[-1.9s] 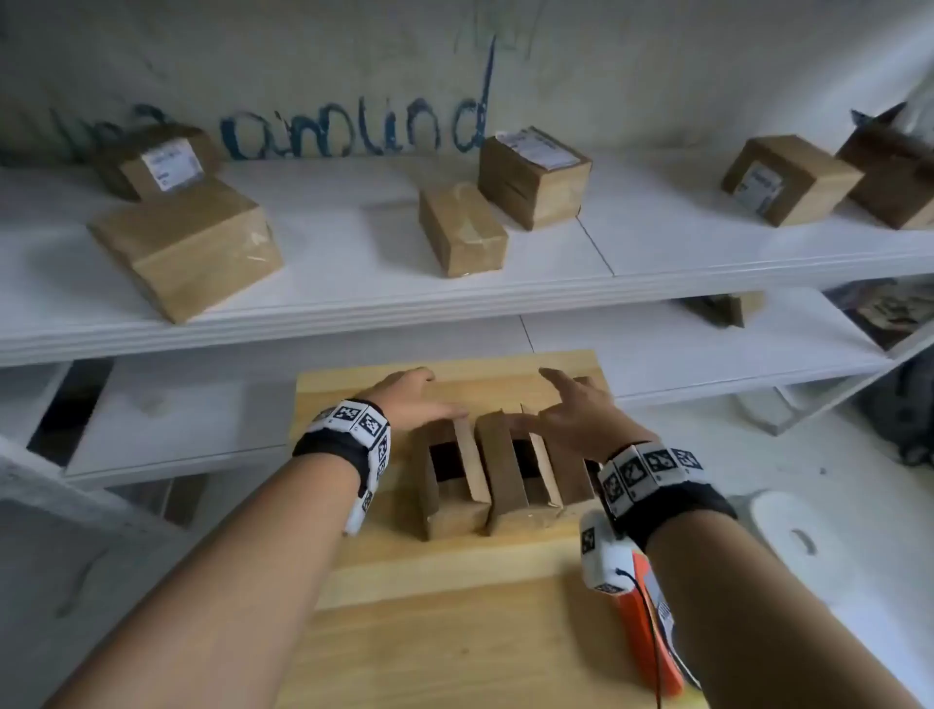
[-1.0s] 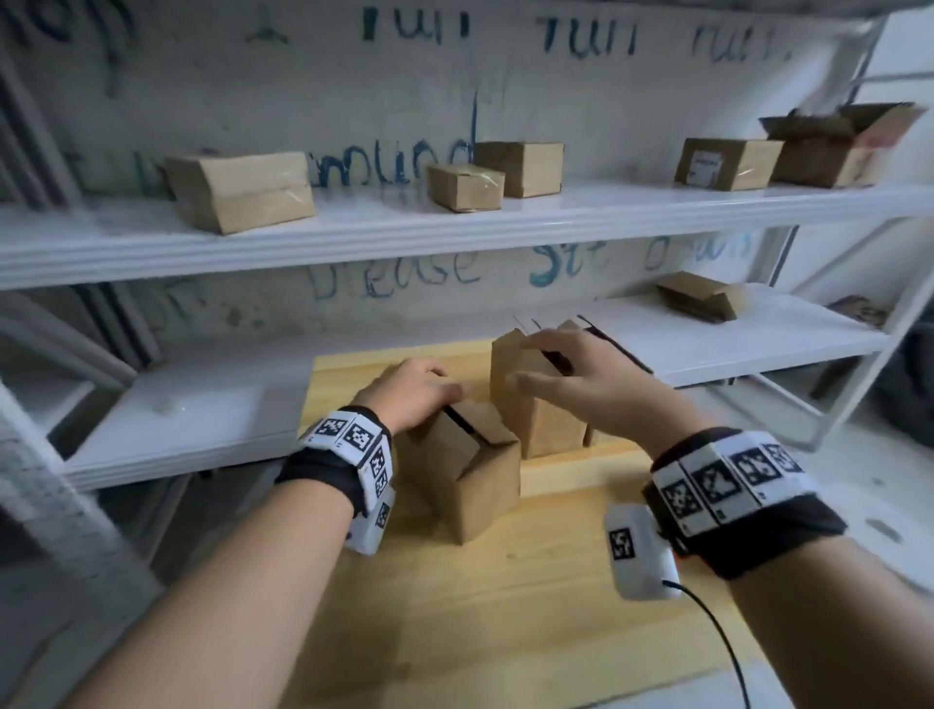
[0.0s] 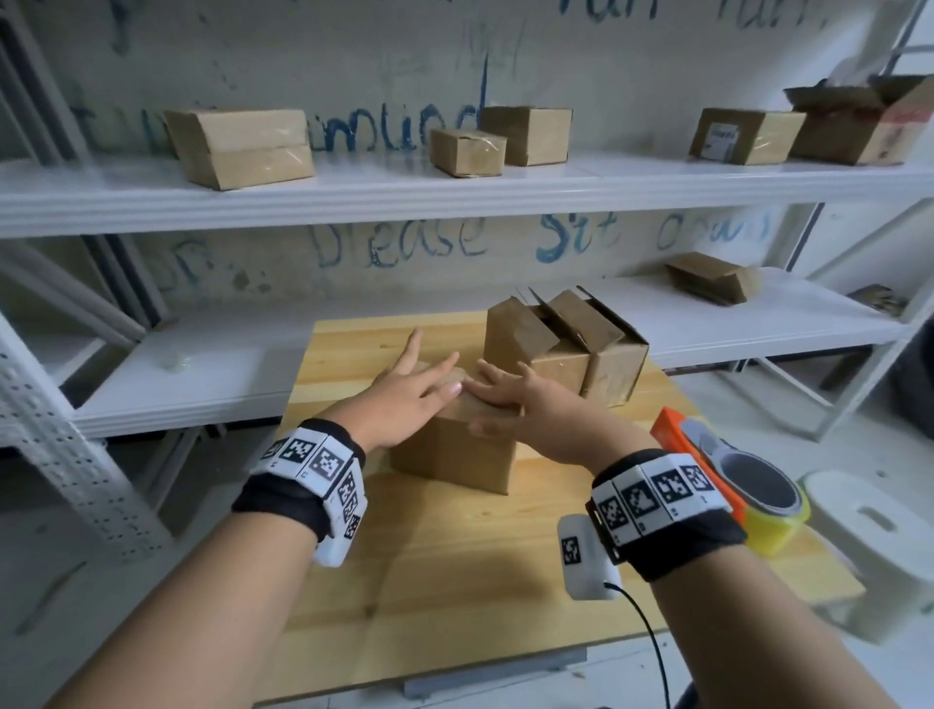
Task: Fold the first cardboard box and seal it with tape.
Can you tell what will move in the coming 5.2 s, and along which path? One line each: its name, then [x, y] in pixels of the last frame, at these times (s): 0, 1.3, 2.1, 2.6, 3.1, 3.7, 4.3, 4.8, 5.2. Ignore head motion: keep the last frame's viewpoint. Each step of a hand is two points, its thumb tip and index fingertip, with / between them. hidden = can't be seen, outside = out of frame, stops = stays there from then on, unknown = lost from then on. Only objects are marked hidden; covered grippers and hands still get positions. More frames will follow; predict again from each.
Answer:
small brown cardboard box: [458, 441] [461, 450] [460, 454] [480, 480] [486, 487] stops
orange tape dispenser with tape roll: [736, 479] [736, 479] [648, 414] [584, 398] [514, 395] [508, 398] [510, 395] [495, 395] [507, 392]
left hand: [463, 383]/[462, 354] [446, 467]/[456, 393] [441, 469]/[457, 398] [458, 493]/[485, 419] [474, 493]/[491, 427] [431, 431]/[438, 407] [416, 410]/[439, 421] [388, 406]/[411, 416] [377, 398]/[384, 408]
right hand: [472, 427]/[463, 374] [563, 408]/[562, 382] [659, 419]/[652, 402] [559, 359]/[587, 364] [500, 414]/[501, 336] [498, 375]/[496, 336] [500, 391]/[507, 325] [489, 392]/[497, 332] [508, 373]/[509, 336]

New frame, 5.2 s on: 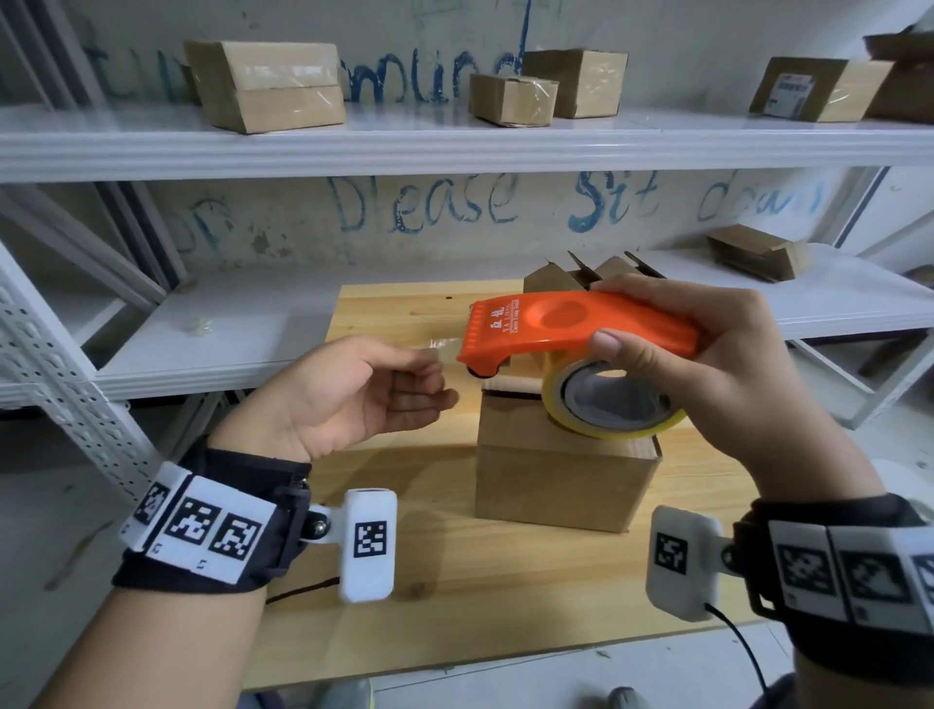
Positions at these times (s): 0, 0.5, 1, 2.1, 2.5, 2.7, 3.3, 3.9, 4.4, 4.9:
small brown cardboard box: [563, 460] [563, 460] [562, 470] [567, 470] [568, 470] [563, 470] [562, 458] [516, 441] [517, 446] [513, 448]
orange tape dispenser with tape roll: [590, 357] [608, 379] [595, 382] [601, 381] [605, 383] [604, 383] [635, 376] [653, 399] [664, 417] [722, 446]
left hand: [431, 362]/[438, 374] [446, 420]/[449, 430] [469, 435]/[485, 442] [478, 474]/[492, 355] [523, 495]/[525, 389] [511, 487]/[508, 387] [500, 475]/[518, 366] [463, 470]/[471, 372] [460, 469]/[465, 369] [448, 471]/[460, 369]
right hand: [601, 333]/[594, 292] [603, 357]/[597, 310] [586, 352]/[584, 316] [590, 351]/[589, 308] [587, 359]/[584, 307] [590, 358]/[587, 310] [624, 366]/[614, 312] [667, 382]/[647, 337] [692, 418]/[668, 382] [737, 420]/[711, 406]

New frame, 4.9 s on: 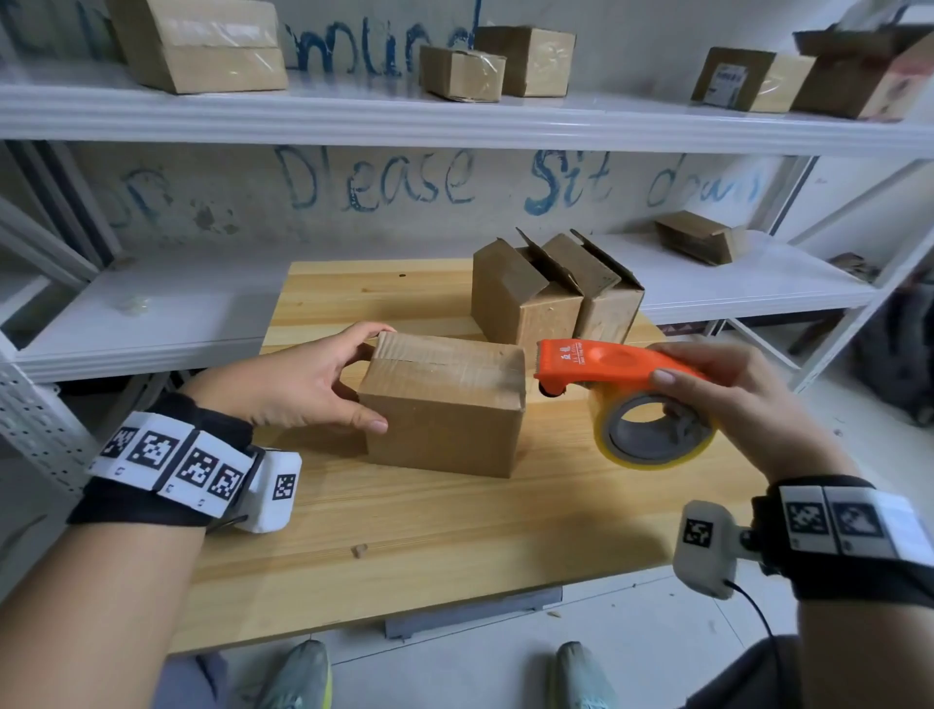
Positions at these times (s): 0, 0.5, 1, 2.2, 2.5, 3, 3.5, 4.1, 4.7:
small brown cardboard box: [445, 403] [444, 405] [442, 403] [439, 402] [454, 404] [437, 392] [434, 382] [451, 380] [447, 376]
orange tape dispenser with tape roll: [635, 396] [658, 412] [660, 423] [604, 391] [564, 405] [649, 355] [601, 355] [570, 362] [552, 364]
left hand: [388, 432]/[405, 338] [389, 431]/[405, 336] [387, 429]/[403, 337] [382, 426]/[411, 336] [396, 429]/[414, 334] [413, 449]/[423, 324] [418, 436]/[409, 348] [460, 377]/[445, 337] [438, 321]/[465, 336]
right hand: [652, 375]/[634, 366] [692, 403]/[656, 370] [683, 419]/[654, 386] [566, 408]/[593, 366] [533, 433]/[563, 402] [625, 336]/[658, 335] [578, 345]/[609, 323] [570, 368]/[583, 317] [547, 395]/[569, 320]

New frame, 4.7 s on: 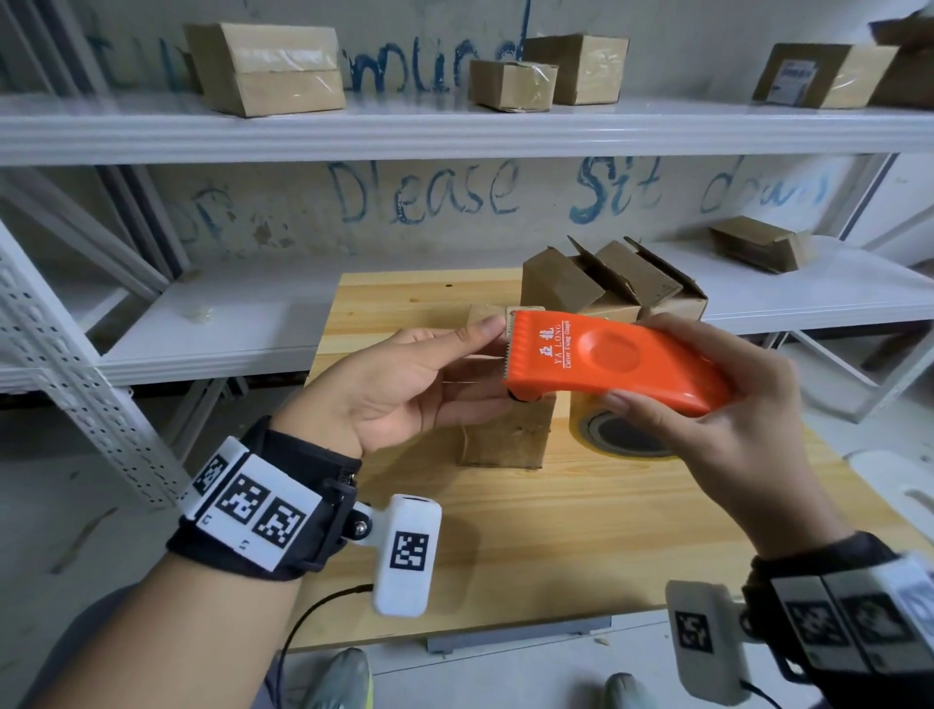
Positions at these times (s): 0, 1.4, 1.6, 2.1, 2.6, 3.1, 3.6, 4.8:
small brown cardboard box: [506, 395] [506, 395] [506, 395] [506, 395] [506, 395] [506, 395] [506, 395] [480, 384]
orange tape dispenser with tape roll: [620, 377] [655, 395] [649, 395] [655, 405] [670, 407] [675, 414] [670, 409] [605, 431]
left hand: [497, 331]/[523, 347] [431, 363]/[404, 331] [438, 353]/[403, 328] [430, 349]/[362, 316] [435, 357]/[366, 323] [427, 361]/[362, 339] [427, 377]/[367, 355] [445, 428]/[500, 368]
right hand: [616, 411]/[638, 331] [672, 410]/[664, 365] [657, 423]/[653, 367] [684, 423]/[661, 365] [700, 426]/[674, 363] [680, 441]/[671, 378] [684, 439]/[673, 372] [621, 467]/[622, 423]

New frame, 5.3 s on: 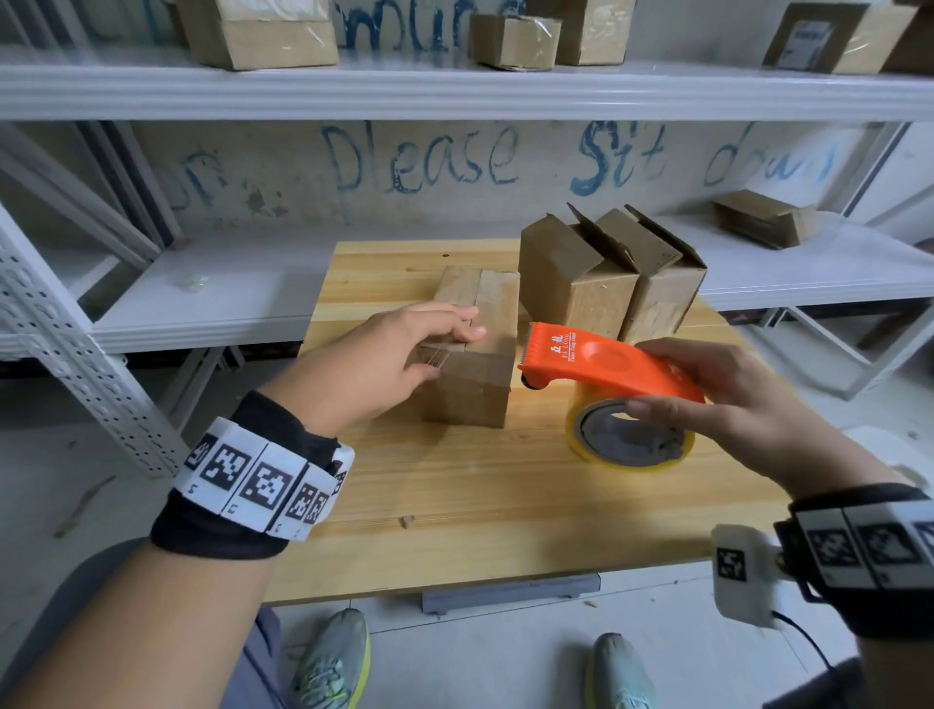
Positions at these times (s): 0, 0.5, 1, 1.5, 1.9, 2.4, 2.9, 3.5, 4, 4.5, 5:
small brown cardboard box: [473, 348] [473, 345] [471, 345] [471, 343] [471, 341] [472, 340] [475, 332] stops
orange tape dispenser with tape roll: [617, 390] [617, 384] [645, 397] [607, 407] [583, 385] [568, 379] [564, 392] [575, 376] [569, 380] [575, 381] [534, 374]
left hand: [436, 372]/[484, 334] [435, 371]/[480, 335] [430, 368]/[476, 326] [426, 368]/[476, 319] [437, 398]/[478, 317] [447, 399]/[469, 333] [442, 392]/[465, 326] [446, 370]/[464, 327] [445, 371]/[461, 328] [447, 369]/[462, 329] [429, 359]/[480, 309]
right hand: [631, 413]/[623, 385] [642, 406]/[625, 373] [667, 409]/[647, 381] [599, 414]/[602, 383] [564, 379]/[580, 359] [546, 387]/[562, 352] [527, 387]/[561, 379] [514, 384]/[551, 350] [524, 388]/[564, 371] [526, 382]/[565, 381] [479, 408]/[507, 370]

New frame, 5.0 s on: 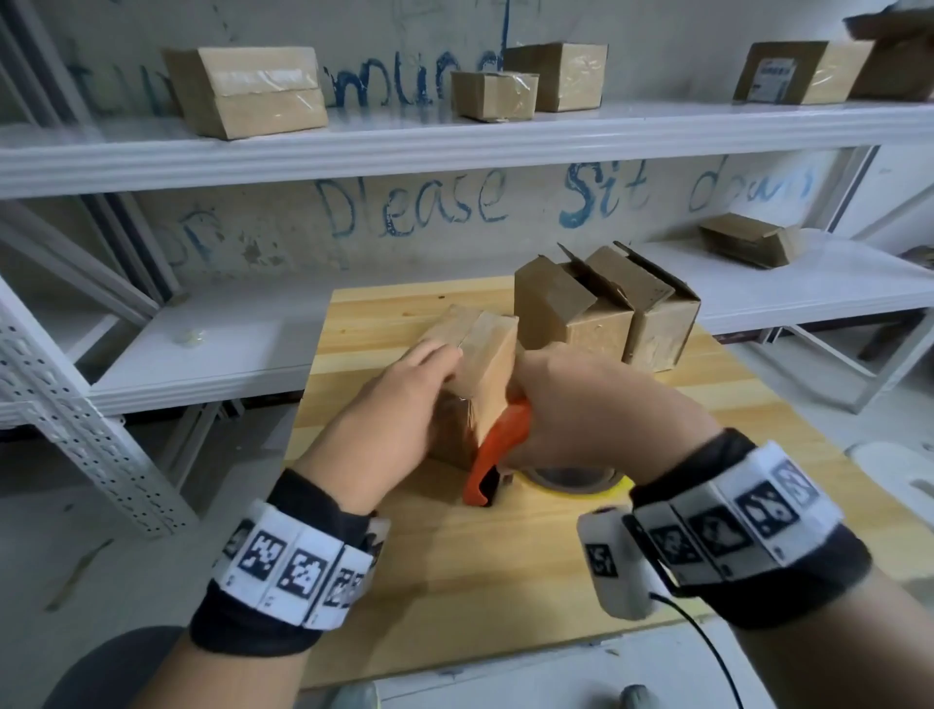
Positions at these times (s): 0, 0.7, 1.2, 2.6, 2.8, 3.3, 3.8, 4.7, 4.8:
small brown cardboard box: [471, 377] [464, 389] [467, 395] [479, 396] [481, 396] [486, 403] stops
orange tape dispenser with tape roll: [533, 453] [623, 439] [605, 442] [576, 423] stops
left hand: [428, 413]/[476, 360] [469, 412]/[477, 375] [472, 420]/[475, 384] [458, 418]/[415, 458] [452, 411]/[416, 455] [430, 409]/[401, 439] [418, 409]/[393, 439] [411, 411]/[388, 440] [413, 415]/[389, 444]
right hand: [481, 466]/[508, 424] [596, 407]/[633, 433] [610, 396]/[628, 456] [520, 424]/[536, 450] [516, 428]/[540, 461] [484, 461]/[517, 494] [472, 460]/[499, 492] [474, 461]/[492, 486] [484, 458]/[502, 486]

